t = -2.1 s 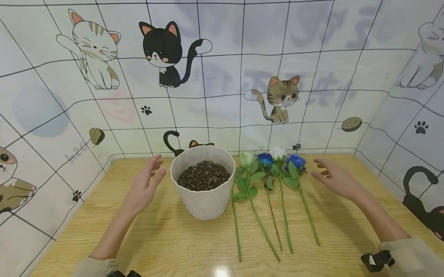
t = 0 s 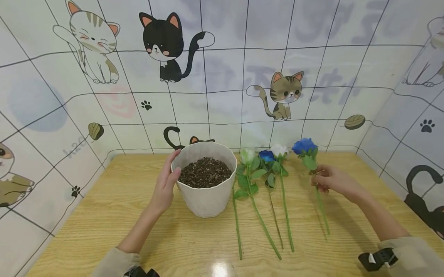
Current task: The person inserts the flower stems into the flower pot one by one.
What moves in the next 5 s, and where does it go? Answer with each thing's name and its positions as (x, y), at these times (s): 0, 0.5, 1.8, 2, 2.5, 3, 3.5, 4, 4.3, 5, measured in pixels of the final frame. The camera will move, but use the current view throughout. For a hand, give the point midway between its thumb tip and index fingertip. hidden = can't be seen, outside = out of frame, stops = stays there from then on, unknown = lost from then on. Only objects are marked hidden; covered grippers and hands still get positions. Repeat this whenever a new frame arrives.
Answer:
blue rose: (312, 167) (315, 149) (287, 118) (281, 112) (262, 99) (236, 99) (214, 107) (200, 115) (195, 119) (187, 129)
right hand: (314, 177) (314, 158) (283, 125) (278, 117) (257, 104) (231, 106) (209, 116) (197, 124) (193, 128) (189, 138)

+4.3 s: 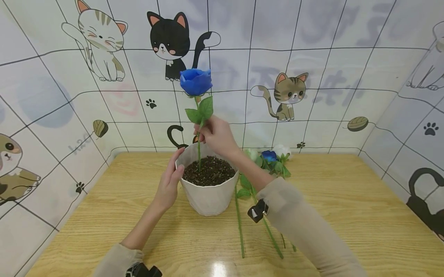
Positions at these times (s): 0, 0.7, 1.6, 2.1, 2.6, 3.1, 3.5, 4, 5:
blue rose: (200, 118) (192, 128) (194, 127) (194, 130) (198, 129) (198, 128) (199, 128) (197, 130) (201, 128)
right hand: (198, 126) (193, 137) (193, 141) (193, 146) (196, 146) (196, 144) (196, 147) (197, 152) (198, 150)

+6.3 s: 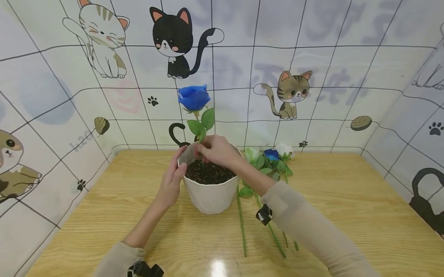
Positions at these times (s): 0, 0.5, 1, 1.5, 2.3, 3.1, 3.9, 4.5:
right hand: (198, 152) (197, 149) (199, 152) (202, 150) (202, 153) (197, 148) (205, 145) (217, 143)

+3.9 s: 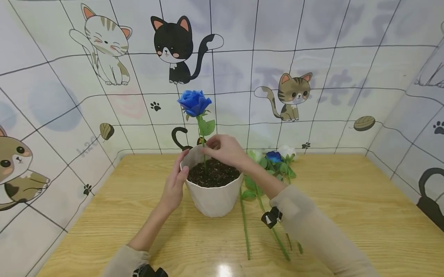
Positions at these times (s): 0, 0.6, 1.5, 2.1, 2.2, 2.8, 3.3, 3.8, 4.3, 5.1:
right hand: (206, 148) (218, 146) (254, 141) (277, 153) (280, 155) (293, 169) (299, 180) (299, 191) (296, 193) (293, 191)

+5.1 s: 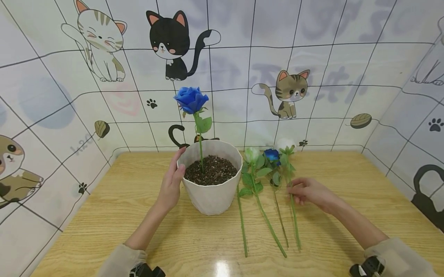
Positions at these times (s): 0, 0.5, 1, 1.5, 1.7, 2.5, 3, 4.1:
white rose: (289, 177) (298, 160) (304, 142) (306, 123) (304, 116) (289, 81) (271, 73) (243, 86)
right hand: (290, 188) (296, 175) (299, 159) (294, 143) (290, 137) (273, 106) (257, 101) (231, 109)

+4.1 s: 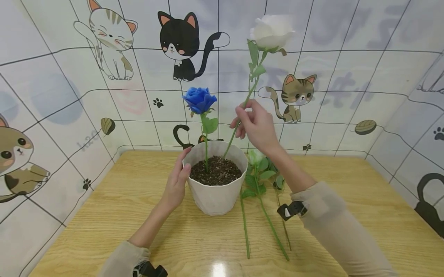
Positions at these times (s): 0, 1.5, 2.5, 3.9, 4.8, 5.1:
white rose: (252, 88) (236, 99) (227, 108) (224, 111) (221, 114) (222, 115)
right hand: (239, 111) (227, 121) (224, 132) (222, 136) (221, 140) (220, 140)

